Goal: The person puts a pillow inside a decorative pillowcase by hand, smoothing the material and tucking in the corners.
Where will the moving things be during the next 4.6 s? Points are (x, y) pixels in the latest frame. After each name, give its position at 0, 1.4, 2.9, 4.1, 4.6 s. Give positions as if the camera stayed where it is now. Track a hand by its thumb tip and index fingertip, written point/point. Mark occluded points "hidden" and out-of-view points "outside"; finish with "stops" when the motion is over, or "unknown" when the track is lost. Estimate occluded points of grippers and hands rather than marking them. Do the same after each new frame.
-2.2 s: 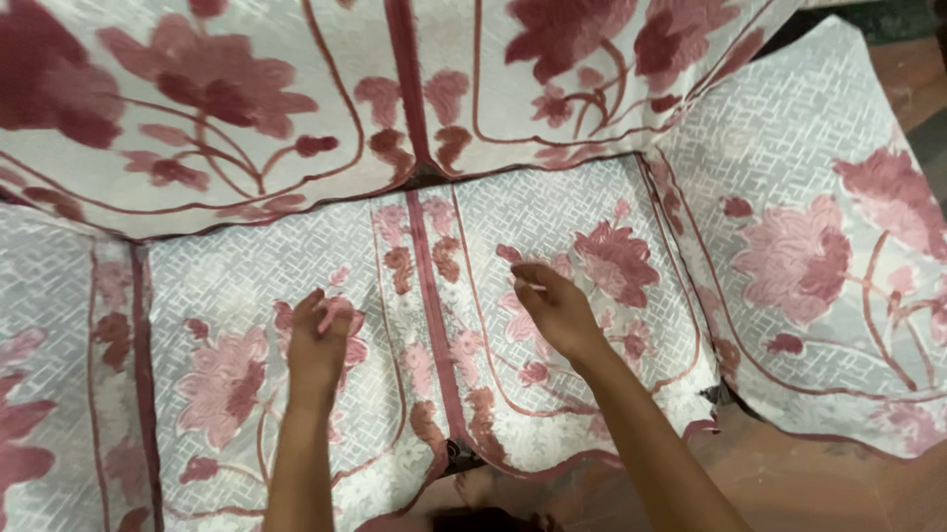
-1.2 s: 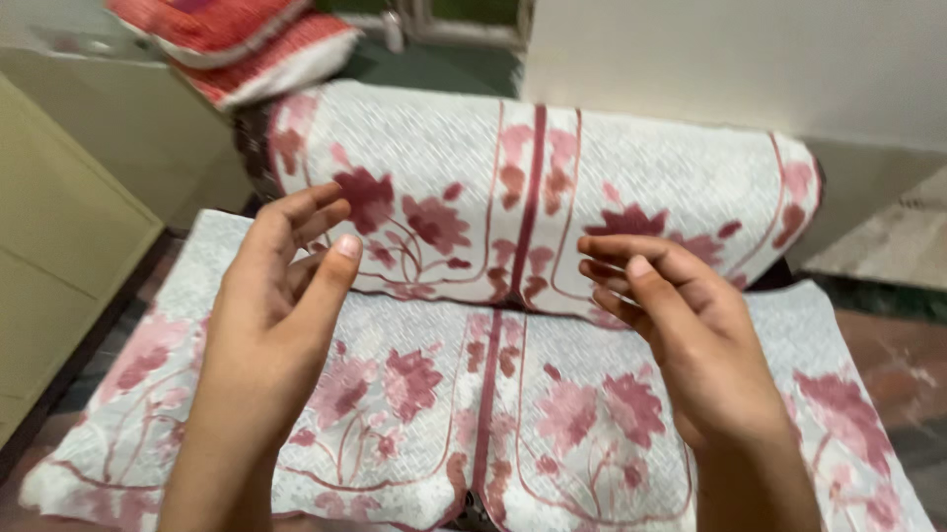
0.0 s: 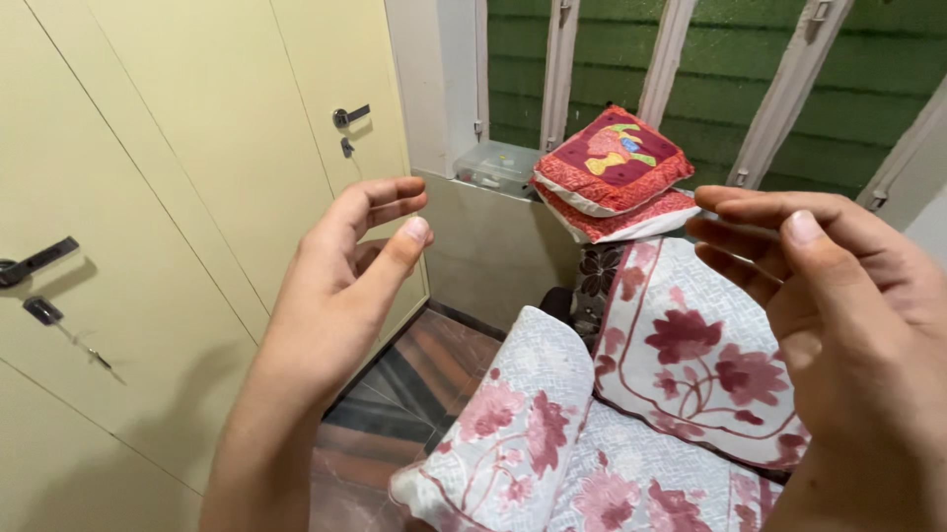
red elephant-appliqué cushion with white back: (611, 160) (611, 160) (582, 177) (588, 171) (580, 159)
left hand: (419, 226)/(420, 186) (310, 100)/(330, 98) (531, 176)/(537, 180) (527, 178)/(516, 180) (510, 187)/(504, 192)
right hand: (803, 218)/(738, 207) (389, 89)/(385, 90) (616, 203)/(628, 223) (629, 226)/(633, 233) (600, 218)/(626, 215)

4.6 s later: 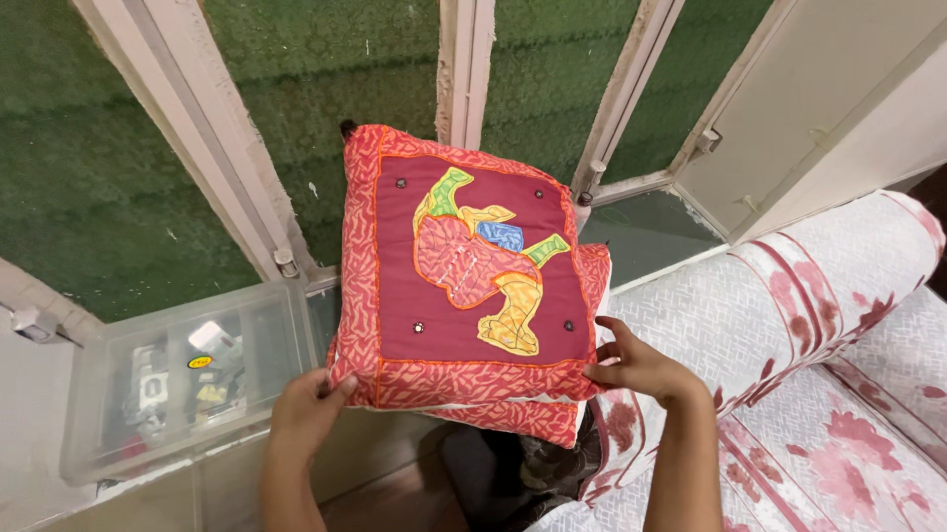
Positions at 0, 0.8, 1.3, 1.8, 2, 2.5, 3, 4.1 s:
red elephant-appliqué cushion with white back: (466, 270) (468, 276) (477, 283) (465, 307) (461, 337) outside outside outside
left hand: (352, 379)/(342, 393) (325, 302)/(314, 292) (377, 260)/(361, 264) (340, 309)/(326, 309) (326, 348)/(318, 336) outside/(310, 531) outside outside
right hand: (588, 366)/(593, 321) (597, 289)/(595, 282) (565, 270)/(570, 275) (591, 304)/(602, 282) (608, 342)/(622, 310) outside/(741, 510) outside outside

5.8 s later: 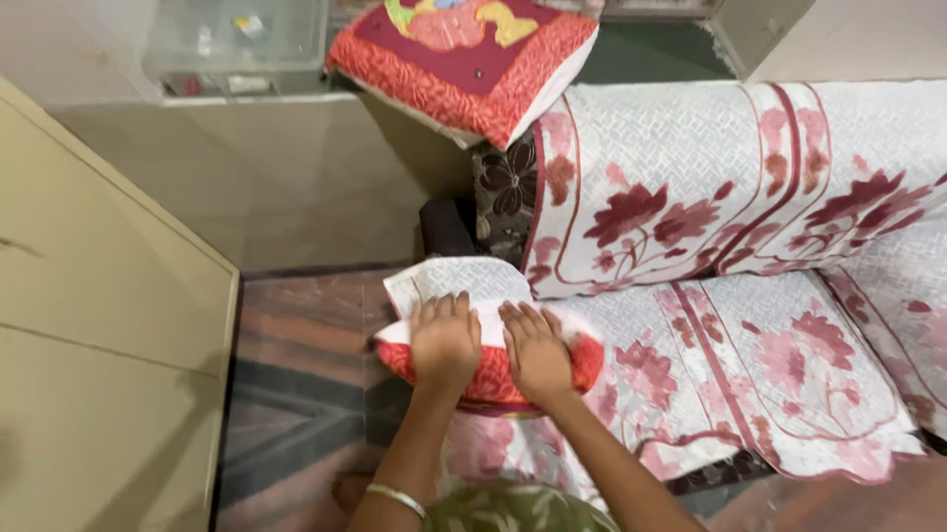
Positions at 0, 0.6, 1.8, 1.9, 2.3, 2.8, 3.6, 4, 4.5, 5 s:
red elephant-appliqué cushion with white back: (488, 355) (498, 353) (525, 342) (513, 344) (500, 336) (559, 303) (515, 329) (516, 335) (506, 342) (501, 341)
left hand: (474, 317)/(465, 305) (546, 230)/(519, 196) (573, 336)/(547, 276) (567, 352)/(554, 295) (528, 320)/(536, 315) (436, 310)/(425, 311) (504, 283)/(490, 258) (495, 294)/(485, 272) (520, 275)/(508, 249) (500, 297)/(489, 277)
right hand: (527, 314)/(525, 287) (530, 320)/(530, 294) (660, 302)/(650, 297) (634, 332)/(640, 319) (594, 341)/(600, 323) (626, 255)/(632, 252) (535, 298)/(517, 287) (543, 287)/(556, 256) (514, 310)/(526, 282) (524, 283)/(526, 256)

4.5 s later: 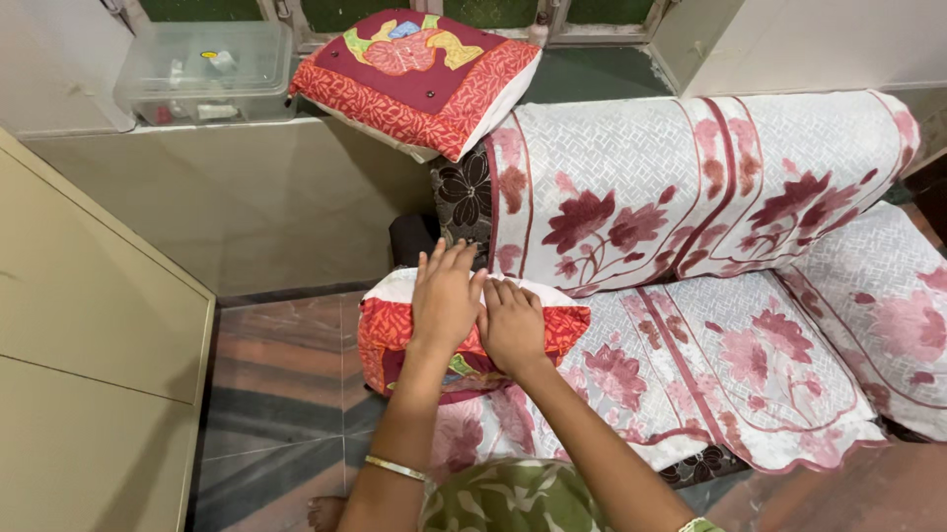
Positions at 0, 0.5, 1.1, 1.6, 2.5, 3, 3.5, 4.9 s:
red elephant-appliqué cushion with white back: (471, 337) (466, 336) (471, 337) (461, 332) (466, 344) (458, 348) (454, 355) (456, 336)
left hand: (480, 272)/(469, 249) (465, 295)/(454, 278) (458, 256)/(447, 229) (454, 291)/(440, 285) (464, 321)/(455, 293) (464, 339)/(454, 307) (467, 351)/(456, 327) (422, 288)/(417, 296)
right hand: (478, 306)/(488, 280) (482, 278)/(484, 254) (475, 306)/(479, 281) (522, 230)/(530, 189) (503, 418)/(498, 310) (490, 424)/(491, 335) (483, 421)/(494, 362) (530, 350)/(540, 307)

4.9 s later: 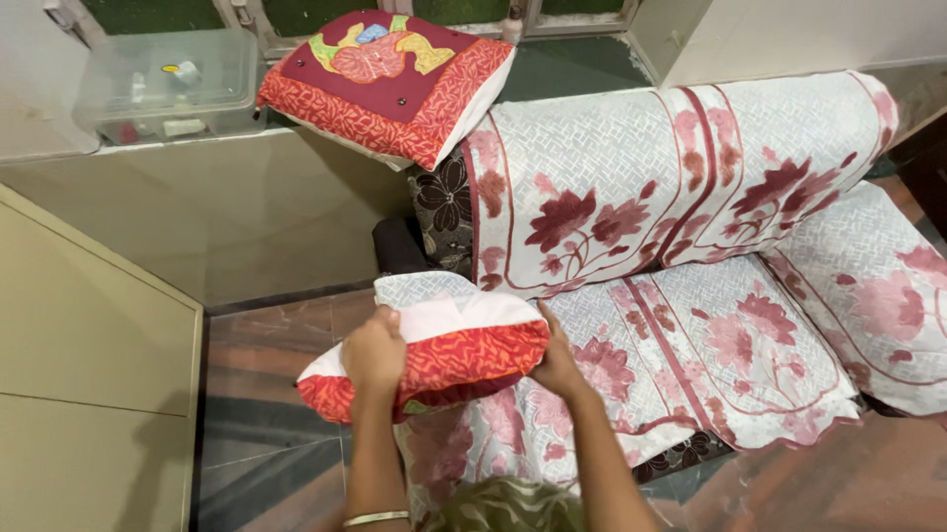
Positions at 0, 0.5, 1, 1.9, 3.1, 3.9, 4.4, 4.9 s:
red elephant-appliqué cushion with white back: (432, 355) (428, 308) (468, 329) (424, 331) (426, 335) (442, 331) (430, 336) (425, 344)
left hand: (393, 311)/(390, 317) (322, 290)/(334, 290) (376, 313)/(374, 310) (389, 313)/(384, 288) (443, 289)/(429, 279) (444, 254)/(430, 242) (434, 292)/(419, 286) (416, 291)/(407, 310)
right hand: (508, 362)/(516, 319) (517, 285)/(512, 258) (473, 309)/(480, 301) (446, 287)/(432, 267) (470, 294)/(466, 262) (484, 311)/(487, 280) (484, 283)/(487, 254) (449, 358)/(457, 293)

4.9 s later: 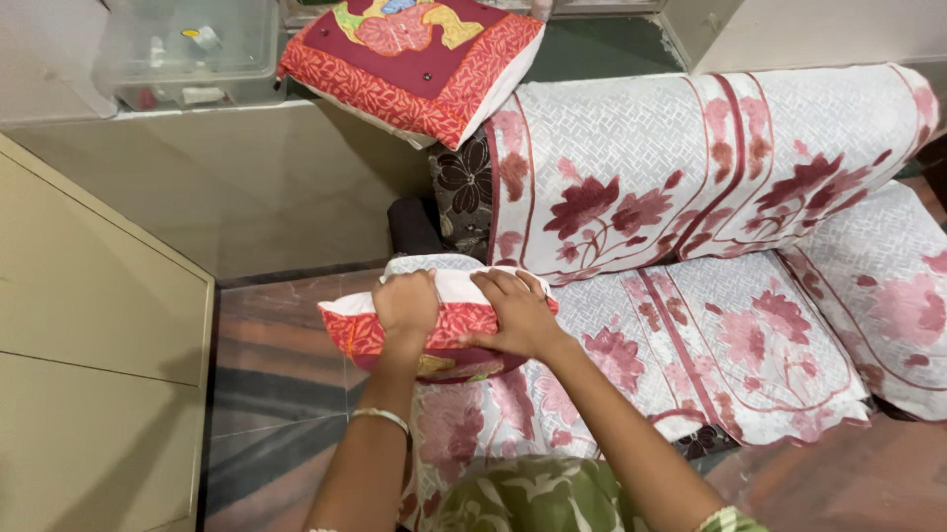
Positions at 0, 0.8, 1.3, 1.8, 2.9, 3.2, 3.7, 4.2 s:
red elephant-appliqué cushion with white back: (441, 325) (447, 317) (441, 319) (446, 326) (467, 325) (464, 324) (455, 330) (435, 330)
left hand: (433, 272)/(423, 291) (454, 340)/(446, 251) (436, 330)/(429, 269) (451, 354)/(436, 286) (455, 368)/(441, 344) (456, 369)/(449, 350) (463, 352)/(453, 344) (412, 360)/(403, 354)
right hand: (466, 341)/(476, 276) (480, 313)/(495, 277) (471, 308)/(481, 267) (525, 281)/(530, 300) (542, 379)/(554, 337) (534, 378)/(548, 336) (537, 358)/(526, 345) (452, 385)/(452, 382)

